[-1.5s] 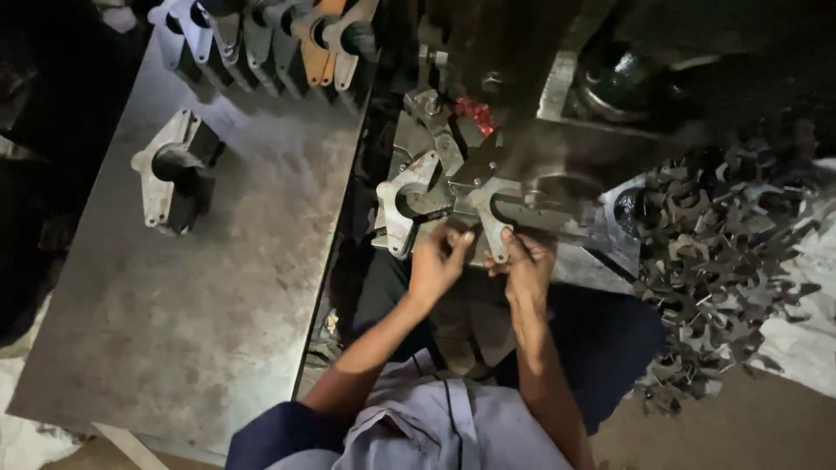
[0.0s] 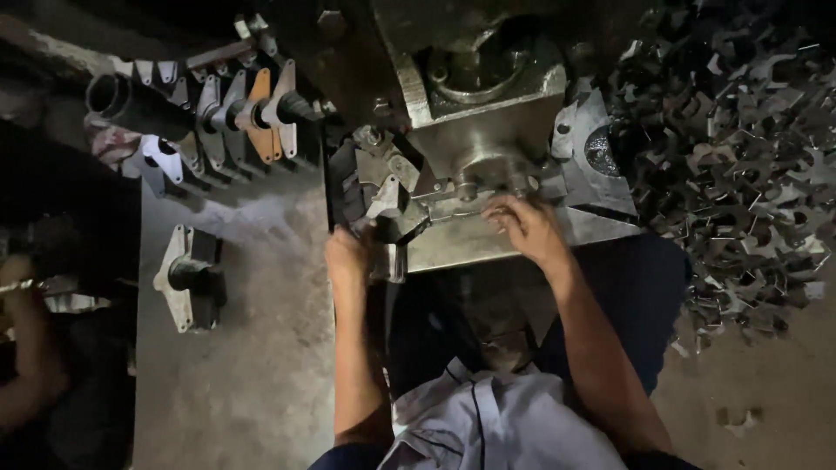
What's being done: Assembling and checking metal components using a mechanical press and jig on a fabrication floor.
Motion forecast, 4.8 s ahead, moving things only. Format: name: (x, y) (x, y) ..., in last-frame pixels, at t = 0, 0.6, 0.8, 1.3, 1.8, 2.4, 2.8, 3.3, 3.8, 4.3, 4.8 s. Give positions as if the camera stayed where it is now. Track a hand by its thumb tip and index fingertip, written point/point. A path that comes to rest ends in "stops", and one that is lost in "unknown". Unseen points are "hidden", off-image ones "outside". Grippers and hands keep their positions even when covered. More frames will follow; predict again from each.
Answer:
flat grey metal plate with U-shaped notch: (489, 200) (558, 208) hidden hidden hidden hidden hidden hidden hidden hidden hidden
flat grey metal plate with U-shaped notch: (376, 217) (416, 239) (444, 226) (451, 219) (472, 215) (477, 204) (490, 201) (523, 205) hidden hidden hidden
flat grey metal plate with U-shaped notch: hidden (363, 235) (363, 235) (363, 235) (363, 235) (363, 235) (389, 216) (380, 239) (459, 218) (455, 209) (475, 212)
left hand: (371, 225)/(349, 235) (399, 240)/(393, 243) (438, 223)/(438, 239) (439, 226)/(434, 239) (459, 223)/(448, 198) (449, 238)/(454, 227) (384, 229)/(360, 223) (373, 230)/(367, 240) (449, 202)/(447, 223) (454, 256)/(446, 257) (457, 217)/(452, 204)
right hand: (500, 219)/(492, 206) (570, 191)/(562, 189) (582, 199)/(553, 210) (470, 230)/(466, 235) (501, 209)/(488, 216) (499, 224)/(493, 219) (513, 222)/(503, 212) (532, 206)/(534, 190) (523, 227)/(509, 229) (479, 221)/(475, 229) (510, 214)/(494, 207)

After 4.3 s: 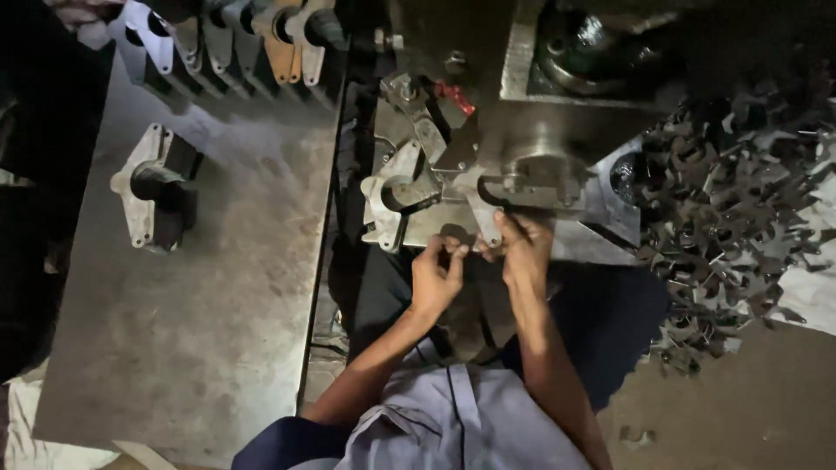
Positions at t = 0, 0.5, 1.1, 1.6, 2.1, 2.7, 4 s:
flat grey metal plate with U-shaped notch: (477, 197) (498, 205) (523, 203) (522, 209) (646, 182) hidden hidden
flat grey metal plate with U-shaped notch: (380, 195) (380, 195) (380, 195) (379, 199) (450, 218) (489, 214) (498, 196)
left hand: (464, 245)/(454, 243) (476, 206)/(475, 191) (432, 231)/(433, 215) (367, 205)/(358, 214) (444, 213)/(437, 235) (447, 243)/(434, 245) (458, 230)/(462, 222)
right hand: (498, 215)/(491, 222) (534, 216)/(517, 205) (526, 229)/(512, 221) (518, 218)/(537, 193) (634, 214)/(626, 203) (509, 215)/(489, 222) (516, 218)/(526, 195)

